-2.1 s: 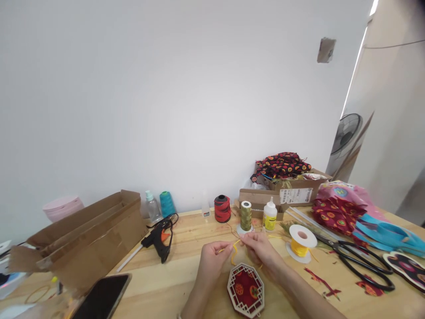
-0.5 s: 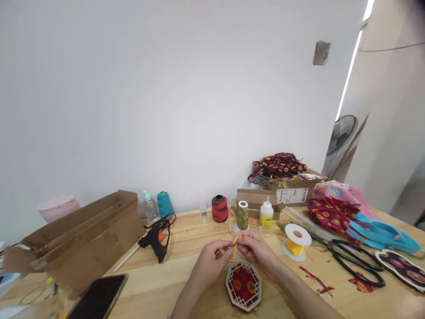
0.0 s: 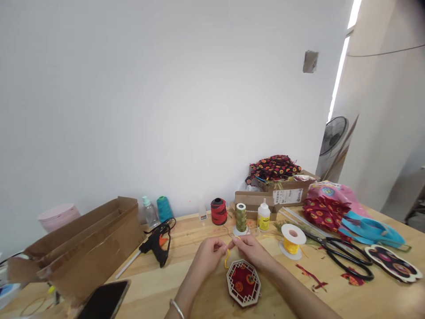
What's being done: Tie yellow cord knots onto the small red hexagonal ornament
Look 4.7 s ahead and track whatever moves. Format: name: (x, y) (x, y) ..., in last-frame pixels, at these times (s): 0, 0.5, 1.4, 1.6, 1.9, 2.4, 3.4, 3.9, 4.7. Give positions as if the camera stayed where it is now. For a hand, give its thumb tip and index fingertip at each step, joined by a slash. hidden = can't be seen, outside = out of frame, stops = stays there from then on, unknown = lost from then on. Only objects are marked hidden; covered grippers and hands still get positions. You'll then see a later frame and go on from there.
red ornament with wooden lattice frame: (244, 283) (241, 279) (241, 281) (241, 281) (241, 281) (241, 281) (238, 274) (238, 274) (240, 277)
left hand: (226, 246)/(227, 254) (229, 246)/(228, 255) (224, 249)/(224, 259) (225, 249)/(227, 256) (227, 245)/(230, 249) (226, 246)/(228, 244) (223, 245)/(221, 239) (226, 247)/(222, 238) (229, 249)/(230, 246)
right hand: (233, 237)/(230, 250) (228, 240)/(233, 249) (225, 252)/(220, 247) (228, 250)/(222, 247) (230, 247)/(223, 245) (229, 247)/(227, 247) (230, 244)/(226, 246) (231, 246)/(227, 252) (231, 241)/(235, 248)

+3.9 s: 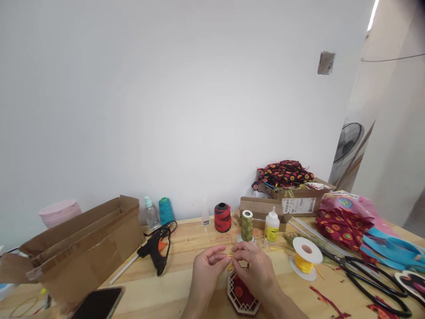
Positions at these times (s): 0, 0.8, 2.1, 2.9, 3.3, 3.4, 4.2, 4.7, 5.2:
red ornament with wooden lattice frame: (243, 292) (246, 296) (247, 297) (248, 296) (248, 294) (249, 294) (248, 294) (248, 294) (250, 297)
left hand: (230, 258)/(226, 248) (234, 261)/(235, 257) (232, 258)/(236, 264) (232, 255)/(236, 264) (233, 260)/(238, 254) (233, 259)/(238, 254) (231, 257)/(235, 258) (234, 261)/(237, 257) (235, 263)/(238, 265)
right hand: (236, 257)/(231, 264) (237, 252)/(240, 260) (234, 262)/(230, 264) (237, 254)/(236, 266) (236, 253)/(232, 258) stops

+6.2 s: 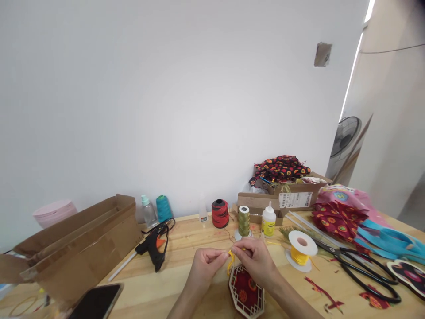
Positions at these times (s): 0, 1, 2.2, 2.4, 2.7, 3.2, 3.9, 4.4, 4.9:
left hand: (230, 253)/(236, 254) (223, 248)/(226, 255) (220, 245)/(223, 248) (227, 249)/(228, 252) (228, 251)/(231, 255) (229, 251)/(233, 255) (228, 248)/(232, 258) (229, 249)/(233, 255) (230, 252)/(234, 251)
right hand: (234, 246)/(232, 255) (233, 245)/(232, 255) (232, 252)/(236, 259) (241, 242)/(238, 248) (238, 248)/(231, 238) (231, 255)/(226, 249) (233, 250)/(230, 252) (235, 248)/(234, 257) (234, 249)/(234, 257)

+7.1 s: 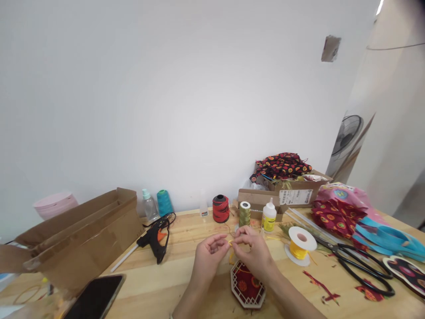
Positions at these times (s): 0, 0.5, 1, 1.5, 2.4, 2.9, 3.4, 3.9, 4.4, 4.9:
yellow cord: (231, 245) (227, 248) (229, 248) (227, 250) (228, 253) (227, 252) (227, 252) (229, 255) stops
red ornament with wooden lattice frame: (248, 284) (240, 276) (242, 277) stops
left hand: (229, 243)/(226, 235) (227, 242)/(223, 231) (228, 245)/(225, 233) (230, 249)/(226, 235) (231, 253)/(229, 237) (230, 251)/(228, 239) (229, 251)/(227, 239) (229, 251)/(227, 241) (231, 251)/(229, 242) (233, 253)/(232, 245)
right hand: (235, 243)/(231, 247) (232, 242)/(229, 247) (233, 241)/(232, 246) (233, 247)/(229, 249) (233, 251)/(232, 254) (234, 246)/(233, 247) (235, 245)/(231, 249) (232, 249)/(235, 253) (238, 239)/(238, 238) (234, 246)/(232, 235)

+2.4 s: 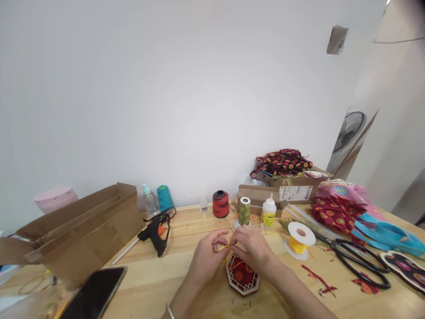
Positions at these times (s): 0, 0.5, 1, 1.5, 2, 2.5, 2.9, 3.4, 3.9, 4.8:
left hand: (230, 247)/(229, 232) (229, 245)/(227, 233) (228, 245)/(226, 234) (229, 245)/(226, 235) (230, 245)/(229, 236) (232, 247)/(231, 239) (231, 247)/(232, 239) (226, 241)/(224, 233) (226, 240)/(225, 233) (227, 242)/(228, 244)
right hand: (232, 245)/(231, 247) (234, 240)/(233, 241) (234, 239)/(231, 243) (231, 243)/(234, 247) (238, 233)/(237, 232) (234, 240)/(231, 229) (234, 240)/(231, 229) (245, 229)/(238, 217) (228, 241)/(226, 244) (230, 242)/(229, 248)

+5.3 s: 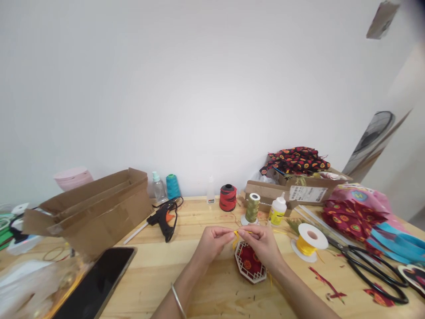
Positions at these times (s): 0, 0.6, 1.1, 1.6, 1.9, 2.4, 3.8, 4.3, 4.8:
yellow cord: (236, 235) (238, 235) (238, 235) (238, 235) (239, 235) (239, 234) (242, 237) (243, 239) (239, 238)
left hand: (235, 232)/(237, 236) (236, 234)/(241, 236) (242, 234)/(244, 238) (236, 230)/(234, 242) (236, 228)/(236, 239) (238, 232)/(239, 240) (240, 236)/(244, 235) (242, 238)/(243, 241) (237, 233)/(239, 234)
right hand: (240, 230)/(236, 234) (242, 229)/(239, 236) (242, 229)/(239, 236) (242, 229)/(240, 235) (243, 230)/(241, 238) (243, 228)/(241, 236) (246, 227)/(243, 233) (248, 226)/(245, 235) (249, 229)/(245, 232)

